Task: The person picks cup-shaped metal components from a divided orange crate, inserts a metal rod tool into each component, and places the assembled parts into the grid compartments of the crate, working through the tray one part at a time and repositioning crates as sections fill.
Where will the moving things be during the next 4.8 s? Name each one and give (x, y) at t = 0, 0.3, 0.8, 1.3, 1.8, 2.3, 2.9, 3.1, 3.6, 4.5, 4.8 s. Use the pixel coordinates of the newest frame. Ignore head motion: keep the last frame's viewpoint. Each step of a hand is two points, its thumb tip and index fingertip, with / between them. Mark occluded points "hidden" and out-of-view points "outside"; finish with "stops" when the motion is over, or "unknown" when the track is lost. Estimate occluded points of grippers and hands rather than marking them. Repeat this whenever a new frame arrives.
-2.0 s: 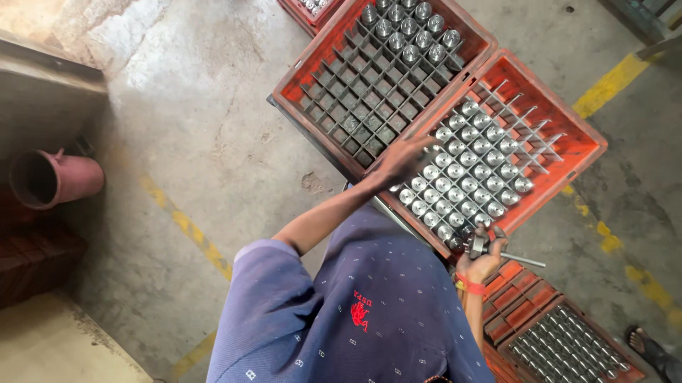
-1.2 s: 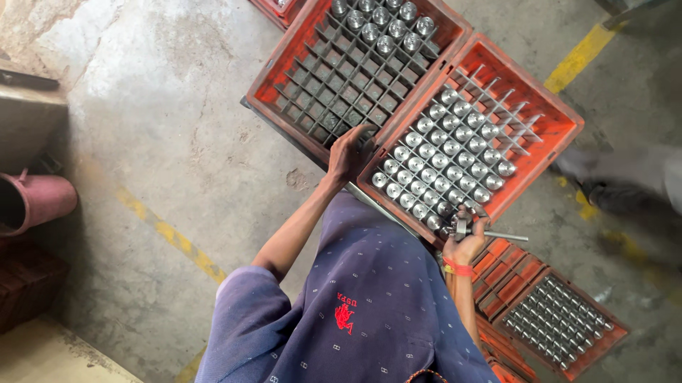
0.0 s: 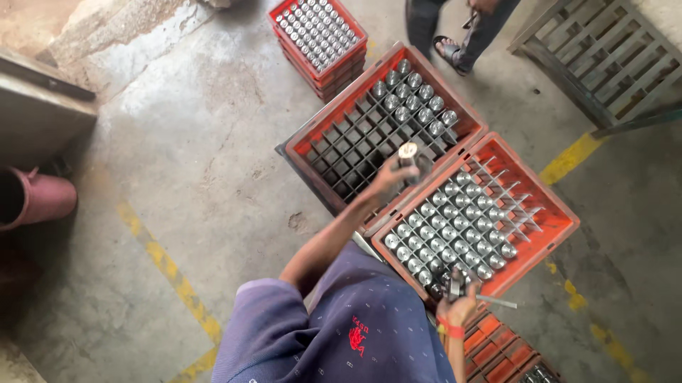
metal rod tool with round head: (469, 292) (474, 270) (463, 287) (502, 338) (488, 338) (473, 302) (475, 260) (470, 264) (514, 309) (505, 335) (493, 312)
cup-shaped metal component: (408, 156) (424, 256) (432, 287) (496, 230) (509, 228) stops
cup-shaped metal component: (402, 113) (402, 113) (402, 113) (402, 113) (402, 113) (400, 109) (418, 230) (433, 261) (463, 272) (522, 240) (522, 240)
left hand: (420, 174)/(420, 161) (423, 265)/(428, 250) (427, 305)/(430, 287) (494, 241)/(505, 220) (450, 183)/(451, 167) (402, 112)/(403, 100) (425, 244)/(422, 228) (426, 273)/(427, 260) (461, 288)/(466, 265) (405, 132)/(410, 113) (388, 95)/(390, 85)
right hand: (482, 277)/(473, 267) (484, 255)/(473, 246) (469, 271)/(456, 265) (523, 326)/(512, 313) (506, 323)/(495, 312) (487, 287)/(482, 275) (486, 244)/(474, 238) (479, 249)/(468, 242) (528, 296)/(522, 288) (521, 319)/(513, 309) (508, 290)/(498, 277)

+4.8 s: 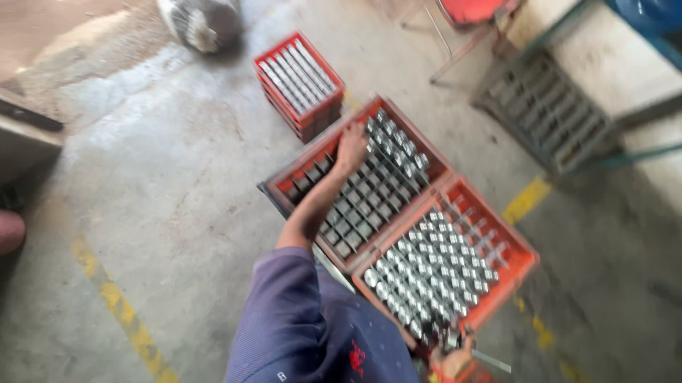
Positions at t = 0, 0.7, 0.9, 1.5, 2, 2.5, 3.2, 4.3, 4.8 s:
metal rod tool with round head: (467, 350) (445, 311) (431, 328) (469, 373) (448, 357) outside (417, 346) (469, 364) (453, 351)
cup-shaped metal component: (364, 144) (403, 299) (398, 322) (433, 232) (437, 207) stops
cup-shaped metal component: (358, 141) (358, 141) (358, 141) (358, 141) (358, 141) (358, 141) (352, 216) (423, 245) (445, 222)
left hand: (365, 143)/(366, 134) (399, 311)/(404, 289) (394, 340)/(399, 317) (425, 240)/(434, 222) (420, 210)/(441, 202) (353, 157)/(356, 136) (363, 232)/(363, 227) (418, 256)/(428, 235) (426, 206)/(424, 192)
right hand: (480, 327)/(469, 314) (452, 300)/(449, 288) (435, 315)/(422, 311) (478, 360)/(473, 351) (460, 348)/(450, 337) (463, 375)/(453, 365) (427, 334)/(418, 327) (481, 353)/(472, 341) (464, 340)/(453, 330)

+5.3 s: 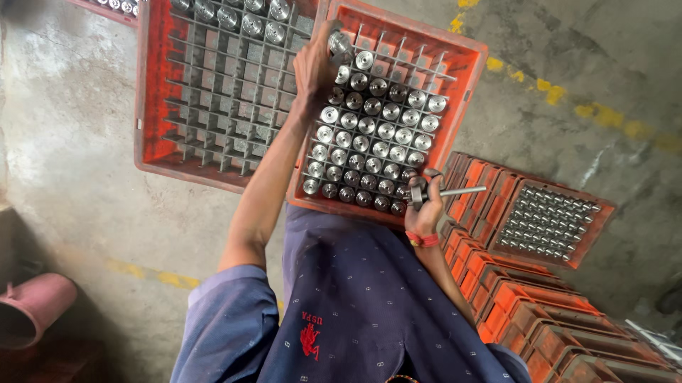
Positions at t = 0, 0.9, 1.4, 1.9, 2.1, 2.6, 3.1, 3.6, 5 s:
metal rod tool with round head: (435, 194) (420, 234) (398, 206) (411, 218) (415, 217) (464, 199) (451, 207) (425, 231) (448, 196)
cup-shaped metal component: (275, 33) (249, 53) (353, 211) (375, 227) (378, 224) (356, 53) (346, 31) stops
cup-shaped metal component: (252, 24) (252, 24) (252, 24) (252, 24) (252, 24) (252, 24) (252, 24) (239, 31) (374, 207)
left hand: (343, 50)/(340, 22) (265, 64)/(242, 38) (357, 217)/(351, 202) (378, 237)/(376, 213) (386, 235)/(382, 209) (348, 70)/(349, 43) (278, 48)/(274, 36) (252, 47)/(225, 23) (372, 219)/(373, 199)
right hand: (441, 177)/(427, 173) (427, 217)/(416, 211) (400, 190)/(385, 186) (413, 204)/(389, 197) (416, 203)/(393, 195) (476, 186)/(462, 175) (462, 193)/(447, 185) (435, 217)/(423, 207) (461, 181)/(440, 173)

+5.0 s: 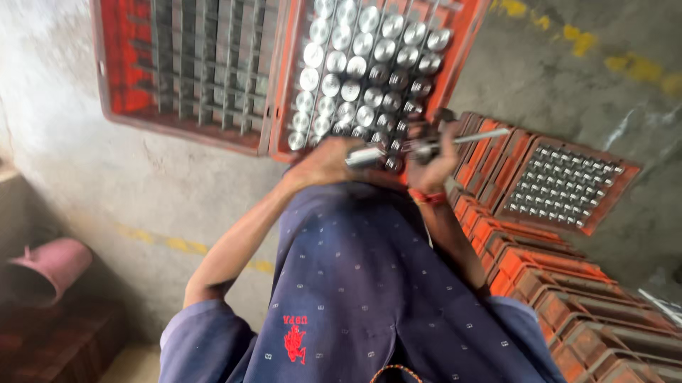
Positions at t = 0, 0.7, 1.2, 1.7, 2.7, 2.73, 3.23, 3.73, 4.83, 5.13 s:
metal rod tool with round head: (447, 144) (449, 142) (447, 164) (415, 156) (437, 132) (434, 134) (432, 153) (411, 158) (400, 161) (471, 141)
cup-shaped metal component: (364, 157) outside stops
cup-shaped metal component: outside outside outside (345, 171) outside outside outside stops
cup-shaped metal component: outside outside outside hidden hidden hidden hidden outside (364, 174) (359, 67)
left hand: (362, 171)/(364, 149) outside outside (356, 168)/(349, 159) (343, 9)/outside outside outside outside (366, 194)/(364, 178) (369, 84)/(361, 44)
right hand: (462, 126)/(439, 118) (460, 126)/(443, 114) (459, 146)/(444, 141) (399, 142)/(395, 135) (435, 110)/(438, 104) (432, 112)/(435, 106) (465, 136)/(443, 129) (411, 140)/(393, 148) (394, 145)/(377, 146) (483, 122)/(465, 114)

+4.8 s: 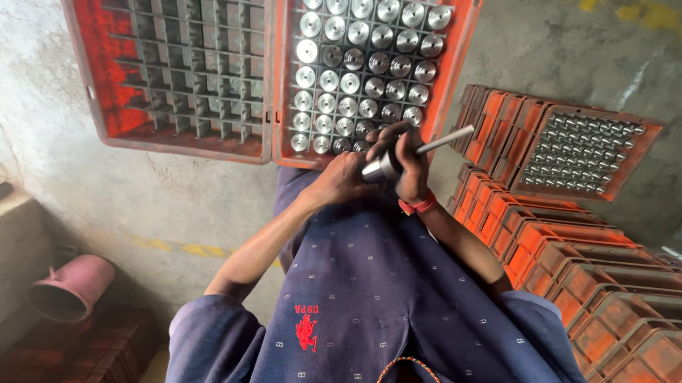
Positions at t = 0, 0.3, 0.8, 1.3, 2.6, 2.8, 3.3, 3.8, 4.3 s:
metal rod tool with round head: (413, 152) (486, 121) (458, 129) (427, 152) (399, 163) (412, 143) (448, 119) (443, 127) (431, 143)
cup-shaped metal component: (376, 169) (359, 55) outside stops
cup-shaped metal component: outside outside outside outside (360, 170) (362, 159) outside outside outside
left hand: (380, 189)/(376, 171) (371, 71)/(358, 30) outside outside (360, 184)/(367, 157) (370, 178)/(367, 153) outside outside outside
right hand: (405, 135)/(387, 138) (499, 99)/(478, 92) (465, 109)/(449, 107) (422, 143)/(404, 137) (371, 192)/(376, 149) (388, 169)/(392, 133) (420, 134)/(436, 104) (424, 147)/(432, 113) (409, 159)/(419, 130)

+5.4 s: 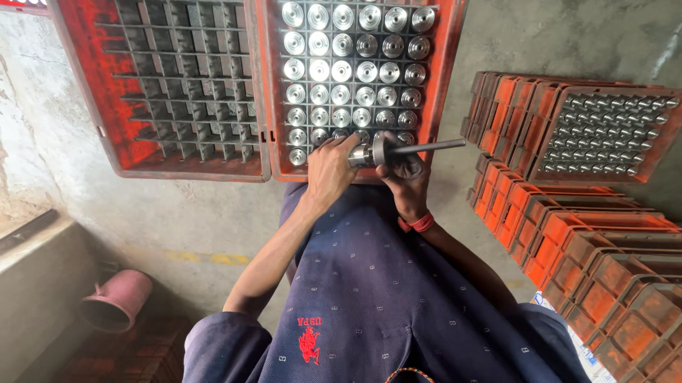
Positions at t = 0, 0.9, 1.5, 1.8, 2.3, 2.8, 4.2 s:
metal rod tool with round head: (403, 150) (408, 137) (483, 109) (457, 118) (439, 131) (409, 131) (460, 117)
cup-shaped metal component: (360, 156) (371, 150) outside outside stops
cup-shaped metal component: outside outside outside outside outside (255, 85) outside
left hand: (354, 164)/(359, 140) (372, 159)/(371, 132) outside (341, 19)/outside outside (291, 84)/(279, 76) (378, 15)/outside
right hand: (377, 170)/(389, 137) (386, 157)/(392, 126) (458, 122)/(472, 98) (436, 133)/(446, 106) (419, 145)/(428, 122) (391, 150)/(398, 122) (436, 132)/(449, 103)

